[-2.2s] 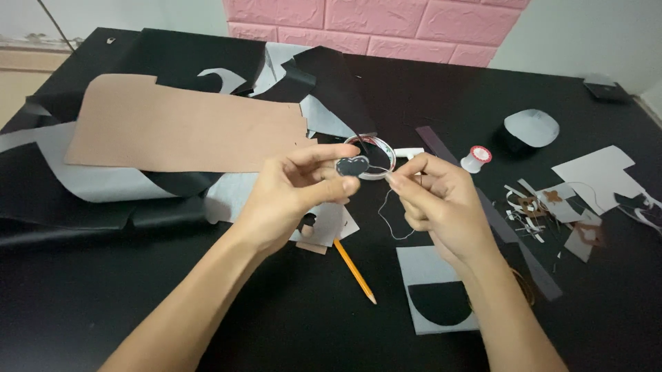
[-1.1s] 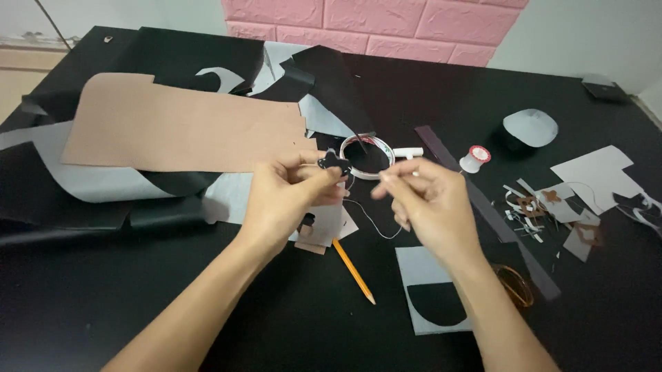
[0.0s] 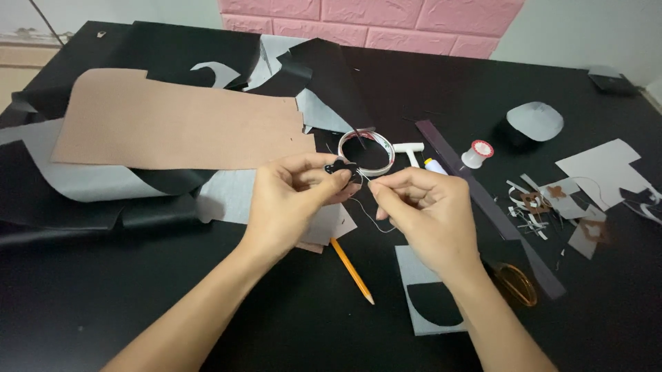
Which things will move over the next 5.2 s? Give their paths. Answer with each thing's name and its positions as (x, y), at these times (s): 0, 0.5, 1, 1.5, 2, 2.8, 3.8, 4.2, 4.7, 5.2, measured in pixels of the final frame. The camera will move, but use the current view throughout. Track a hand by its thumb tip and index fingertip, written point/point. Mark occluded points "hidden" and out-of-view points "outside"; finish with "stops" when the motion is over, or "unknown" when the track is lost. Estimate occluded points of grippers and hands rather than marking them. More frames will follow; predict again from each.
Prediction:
small black flower-shaped leather piece: (344, 170) (342, 170) (343, 169) (344, 170) (344, 170) (347, 174) (368, 177) (365, 189) (353, 178) (352, 186)
sewing needle with white thread: (366, 179) (365, 180) (363, 179) (364, 180) (362, 179) (366, 182) (377, 182) (373, 192) (369, 183) (364, 183)
left hand: (350, 177)/(349, 161) (352, 176)/(351, 162) (350, 171)/(348, 157) (348, 172)/(347, 161) (349, 173)/(348, 159) (349, 176)/(357, 163) (334, 154)/(355, 148) (358, 180)/(368, 173) (359, 184)/(358, 166) (355, 185)/(358, 184)
right hand: (375, 189)/(368, 181) (374, 188)/(365, 180) (373, 191)/(360, 179) (377, 189)/(361, 179) (374, 189)/(358, 179) (377, 190)/(361, 185) (390, 176)/(376, 167) (379, 183)/(365, 177) (376, 187)/(366, 182) (369, 185)/(358, 183)

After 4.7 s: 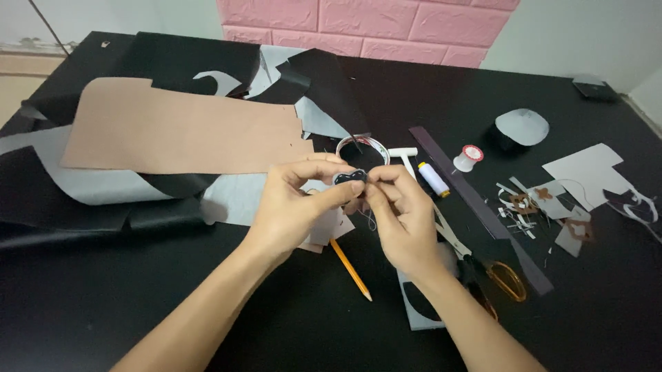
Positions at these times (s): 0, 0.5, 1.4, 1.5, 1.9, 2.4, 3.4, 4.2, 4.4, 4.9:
small black flower-shaped leather piece: (352, 181) (351, 189) (347, 182) (332, 170) (264, 126) (253, 124) (336, 173) stops
sewing needle with white thread: (366, 185) (361, 186) (423, 160) (431, 154) (384, 172) (408, 173) (366, 179) (353, 185) stops
left hand: (357, 186)/(356, 169) (354, 187)/(356, 187) (349, 186)/(345, 183) (332, 175)/(331, 173) (263, 126)/(260, 132) (251, 123)/(250, 122) (341, 175)/(340, 155) (340, 180)/(339, 155) stops
right hand: (373, 189)/(364, 185) (367, 188)/(356, 185) (415, 158)/(409, 165) (448, 148)/(438, 156) (387, 172)/(385, 171) (415, 177)/(409, 172) (375, 186)/(366, 177) (361, 194)/(357, 186) stops

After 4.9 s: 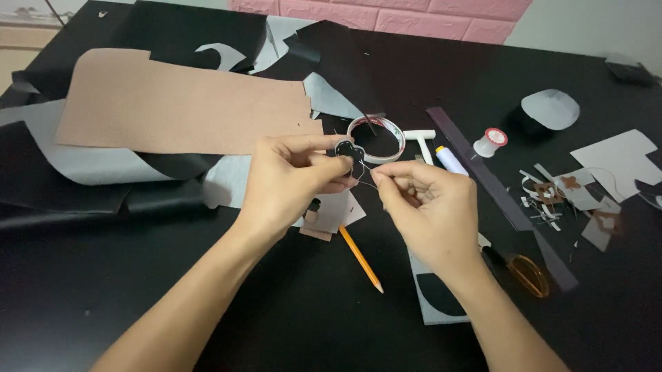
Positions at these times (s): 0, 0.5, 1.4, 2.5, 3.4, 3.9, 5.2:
small black flower-shaped leather piece: (350, 155) (351, 155) (354, 158) (355, 159) (371, 163) (370, 165) (359, 156)
sewing needle with white thread: (369, 168) (369, 170) (371, 169) (373, 167) (382, 167) (387, 167) (374, 168)
left hand: (353, 165)/(351, 136) (355, 164)/(353, 145) (357, 164)/(361, 159) (362, 162)/(362, 155) (350, 172)/(368, 155) (348, 153)/(365, 123) (374, 162)/(379, 167)
right hand: (379, 179)/(372, 170) (379, 178)/(373, 169) (383, 178)/(371, 172) (383, 177)/(372, 169) (383, 171)/(367, 158) (389, 169)/(372, 158) (381, 169)/(370, 172)

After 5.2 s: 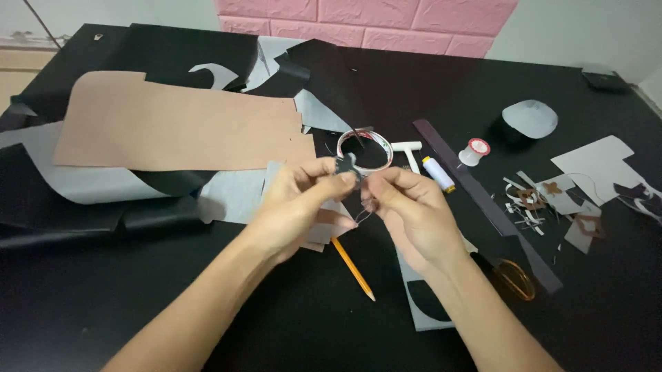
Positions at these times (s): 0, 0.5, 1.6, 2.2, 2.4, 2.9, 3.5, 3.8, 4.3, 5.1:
small black flower-shaped leather piece: (348, 168) (336, 166) (347, 183) (333, 167) (328, 160) (338, 181) (273, 142) (301, 151) (340, 171) (341, 168)
sewing needle with white thread: (363, 180) (392, 154) (358, 182) (374, 175) (379, 172) (383, 176) (474, 144) (430, 153) (360, 181) (373, 177)
left hand: (362, 175)/(367, 178) (337, 172)/(340, 179) (351, 182)/(344, 198) (340, 174)/(319, 189) (330, 173)/(335, 172) (338, 188)/(340, 192) (273, 147)/(275, 147) (307, 156)/(307, 155) (334, 174)/(337, 170) (341, 177)/(341, 166)
right hand: (370, 180)/(360, 184) (404, 157)/(390, 154) (367, 179)/(359, 179) (379, 174)/(376, 170) (386, 180)/(378, 166) (389, 168)/(383, 183) (477, 146)/(481, 146) (425, 158)/(435, 157) (368, 186)/(362, 182) (379, 183)/(369, 176)

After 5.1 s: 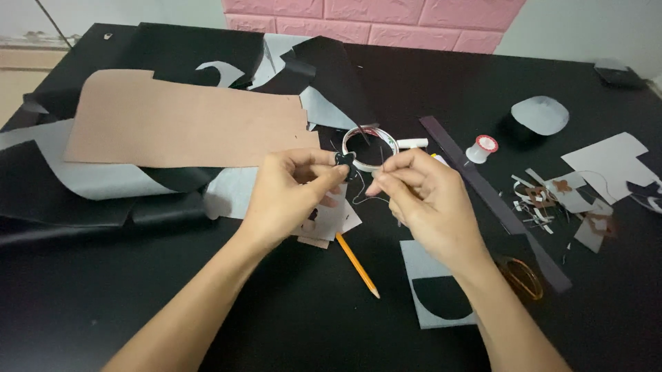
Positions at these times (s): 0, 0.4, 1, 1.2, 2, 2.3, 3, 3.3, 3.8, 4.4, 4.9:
small black flower-shaped leather piece: (345, 164) (347, 167) (351, 169) (351, 170) (355, 168) (355, 166) (355, 166) (357, 167) (368, 181) (358, 172) (354, 171)
sewing needle with white thread: (378, 174) (365, 178) (367, 180) (368, 181) (367, 180) (370, 179) (370, 179) (372, 180) (373, 185) (371, 175) (361, 176)
left hand: (346, 173)/(345, 163) (348, 175)/(349, 164) (353, 177)/(351, 166) (355, 175)/(351, 167) (355, 173)/(355, 166) (354, 170)/(353, 161) (354, 169)/(352, 158) (356, 172)/(357, 160) (363, 183)/(372, 173) (360, 177)/(363, 165) (355, 178)/(350, 143)
right hand: (383, 180)/(373, 172) (378, 191)/(367, 192) (383, 194)/(368, 194) (383, 197)/(368, 195) (381, 191)/(365, 187) (385, 189)/(368, 186) (383, 187)/(366, 183) (386, 188)/(368, 184) (382, 189)/(368, 186) (375, 180)/(371, 167) (368, 180)/(364, 172)

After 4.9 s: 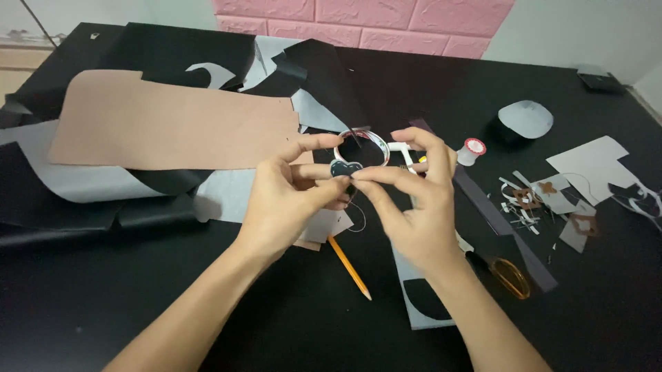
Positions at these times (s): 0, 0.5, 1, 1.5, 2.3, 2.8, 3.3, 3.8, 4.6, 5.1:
small black flower-shaped leather piece: (346, 173) (354, 176) (292, 133) (274, 125) (345, 166) (349, 164) (351, 164) (351, 164) (353, 162) (355, 178)
sewing needle with white thread: (353, 178) (376, 168) (398, 155) (465, 153) (352, 179) (356, 179) (353, 179) (354, 179) (357, 180) (360, 184)
left hand: (347, 180)/(342, 145) (351, 186)/(349, 174) (291, 137)/(283, 125) (270, 126)/(268, 118) (344, 168)/(337, 159) (348, 176)/(341, 164) (348, 181)/(341, 162) (349, 179)/(346, 160) (347, 175)/(343, 161) (347, 181)/(355, 172)
right hand: (360, 181)/(356, 174) (390, 164)/(380, 171) (404, 157)/(395, 159) (476, 156)/(473, 157) (365, 190)/(360, 181) (363, 192)/(356, 192) (363, 189)/(355, 194) (363, 189)/(355, 198) (362, 187)/(356, 196) (368, 192)/(361, 197)

